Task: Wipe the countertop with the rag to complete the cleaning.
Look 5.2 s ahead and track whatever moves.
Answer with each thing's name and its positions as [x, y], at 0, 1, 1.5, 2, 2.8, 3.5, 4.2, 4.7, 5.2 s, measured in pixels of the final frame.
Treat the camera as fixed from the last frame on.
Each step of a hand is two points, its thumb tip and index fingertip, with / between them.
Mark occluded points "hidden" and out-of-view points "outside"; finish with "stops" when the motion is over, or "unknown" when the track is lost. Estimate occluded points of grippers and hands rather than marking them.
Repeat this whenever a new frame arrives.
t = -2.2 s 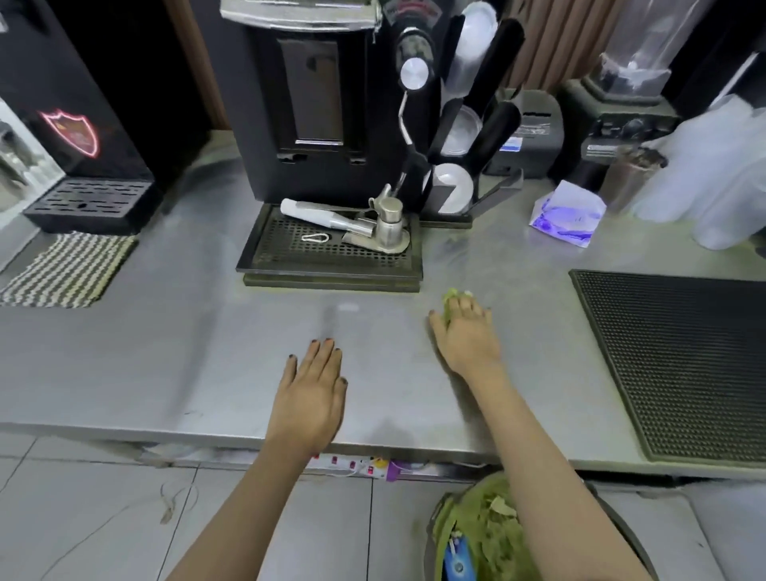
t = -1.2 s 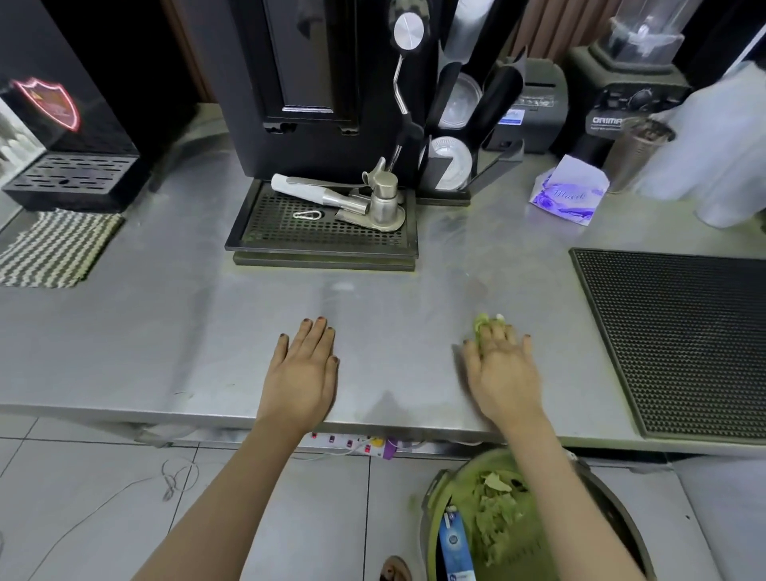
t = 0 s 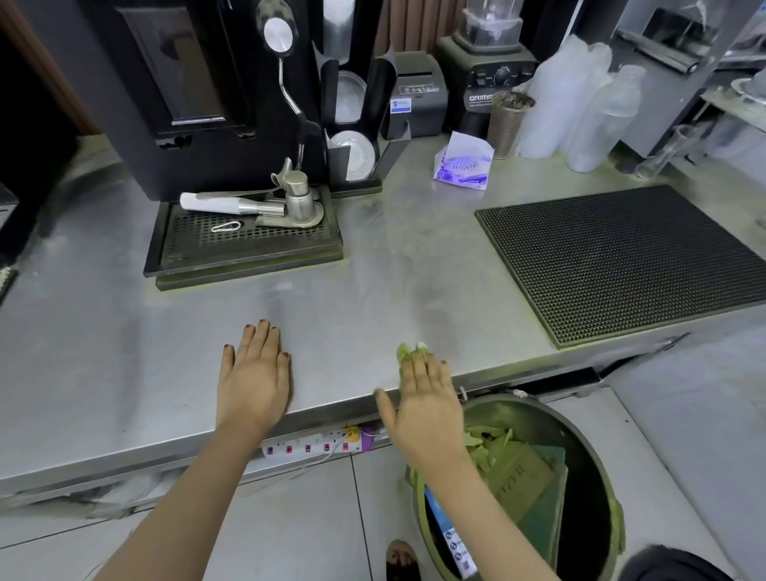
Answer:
small green rag: [410, 353] [435, 322] [401, 289] [417, 275] [382, 267] [427, 201] [353, 213] [355, 226] [347, 218]
left hand: [280, 349]/[272, 323] [349, 328]/[338, 316] [314, 307]/[297, 284] [317, 305]/[296, 284] [316, 303]/[295, 283] [315, 305]/[296, 286] [315, 306]/[296, 287] [314, 309]/[296, 293] [315, 306]/[296, 286]
right hand: [387, 377]/[412, 373] [419, 340]/[433, 325] [399, 305]/[395, 286] [411, 292]/[414, 275] [370, 296]/[374, 278] [420, 206]/[432, 199] [350, 223]/[348, 212] [352, 238]/[346, 231] [346, 225]/[344, 219]

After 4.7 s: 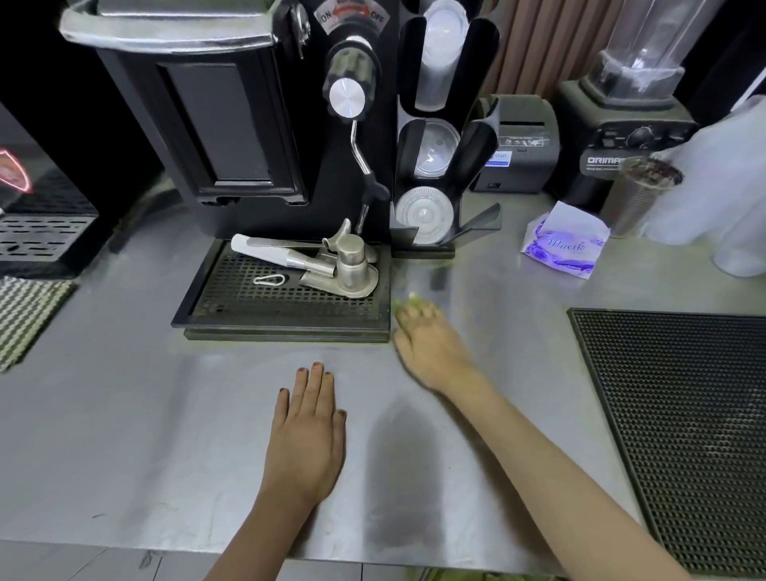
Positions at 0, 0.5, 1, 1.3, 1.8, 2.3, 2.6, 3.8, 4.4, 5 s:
small green rag: [410, 304] [404, 290] [438, 312] [519, 316] [544, 377] [542, 360] [557, 420] [590, 513] [493, 536] [559, 545]
left hand: [337, 408]/[325, 375] [338, 409]/[325, 368] [337, 412]/[325, 365] [340, 411]/[325, 367] [341, 412]/[326, 367] [340, 409]/[326, 367] [346, 413]/[333, 397] [420, 504]/[412, 463] [408, 501]/[413, 458] [413, 500]/[416, 454]
right hand: [403, 324]/[401, 304] [400, 300]/[401, 287] [429, 334]/[432, 312] [508, 332]/[517, 315] [519, 402]/[541, 385] [524, 377]/[543, 357] [541, 443]/[547, 401] [541, 536]/[572, 510] outside/[472, 527] outside/[548, 551]

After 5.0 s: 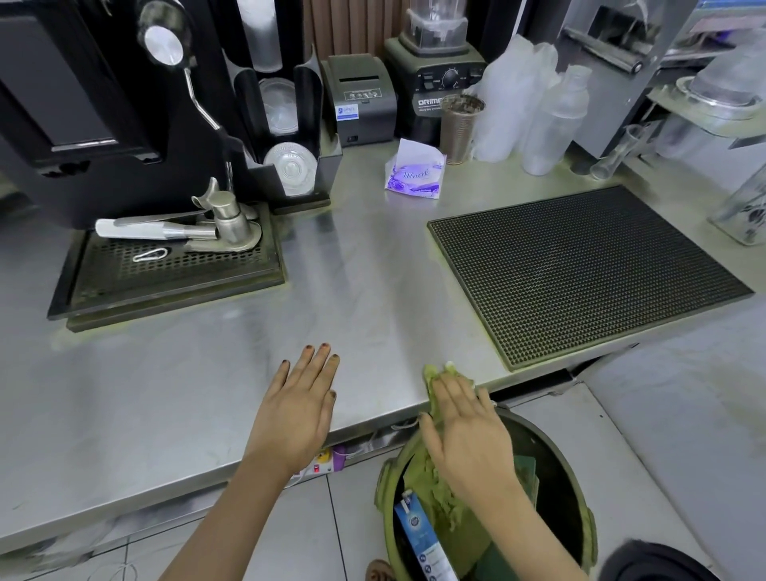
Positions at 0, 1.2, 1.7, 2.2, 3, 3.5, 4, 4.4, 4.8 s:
small green rag: [439, 377] [405, 220] [461, 320] [440, 282] [471, 369] [456, 363] [425, 287] [400, 325] [381, 378]
left hand: [328, 387]/[327, 359] [329, 381]/[328, 361] [326, 386]/[326, 363] [326, 389]/[326, 361] [329, 387]/[332, 348] [328, 387]/[333, 347] [273, 377]/[261, 340] [255, 381]/[245, 353] [255, 381]/[246, 354]
right hand: [426, 407]/[437, 389] [392, 235]/[409, 217] [445, 340]/[462, 322] [426, 299]/[443, 276] [461, 399]/[469, 373] [445, 388]/[455, 370] [408, 298]/[427, 288] [398, 351]/[394, 323] [381, 414]/[369, 379]

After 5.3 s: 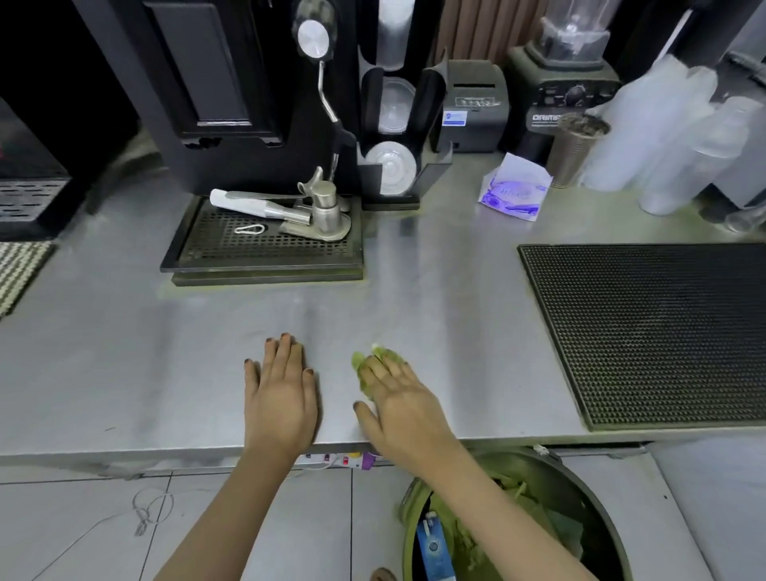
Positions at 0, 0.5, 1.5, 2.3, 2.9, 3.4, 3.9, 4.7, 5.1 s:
small green rag: [369, 363] [363, 286] [422, 242] [432, 201] [374, 244] [374, 234] [373, 217] [396, 208] [413, 209]
left hand: [308, 369]/[298, 344] [243, 371]/[238, 346] [350, 313]/[349, 292] [356, 316]/[343, 297] [355, 318]/[341, 298] [357, 313]/[343, 290] [359, 308]/[345, 276] [358, 308]/[344, 278] [358, 311]/[345, 285]
right hand: [362, 397]/[357, 360] [346, 315]/[358, 298] [418, 253]/[419, 237] [425, 207]/[429, 199] [379, 252]/[366, 238] [374, 251]/[368, 232] [366, 236]/[366, 220] [394, 226]/[400, 233] [397, 220]/[409, 213]

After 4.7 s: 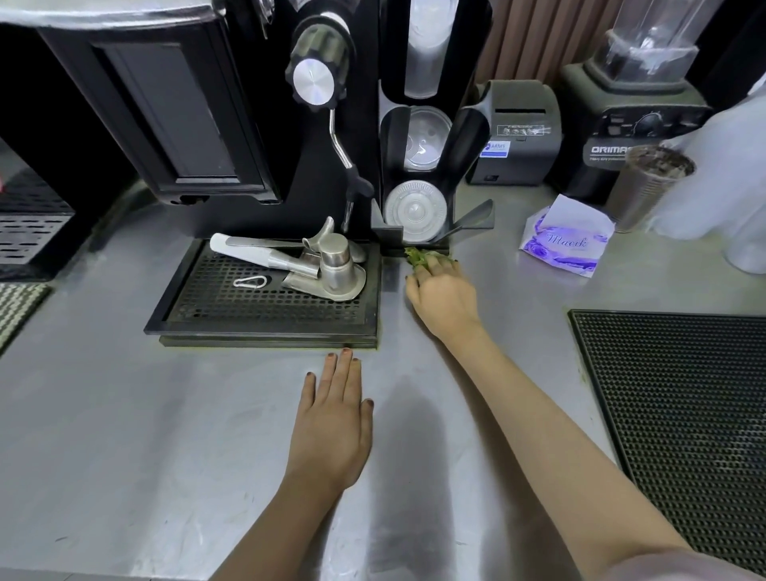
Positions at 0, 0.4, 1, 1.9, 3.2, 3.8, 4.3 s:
small green rag: [420, 258] [440, 256] [485, 262] [480, 304] [576, 354] [586, 530] outside
left hand: [365, 399]/[353, 348] [366, 397]/[354, 355] [365, 398]/[355, 353] [365, 402]/[355, 351] [365, 392]/[354, 352] [367, 545]/[382, 472] outside/[412, 554]
right hand: [416, 280]/[424, 286] [421, 270]/[435, 259] [470, 269]/[480, 268] [473, 325]/[477, 324] [541, 377]/[561, 386] [550, 557]/[552, 534] outside

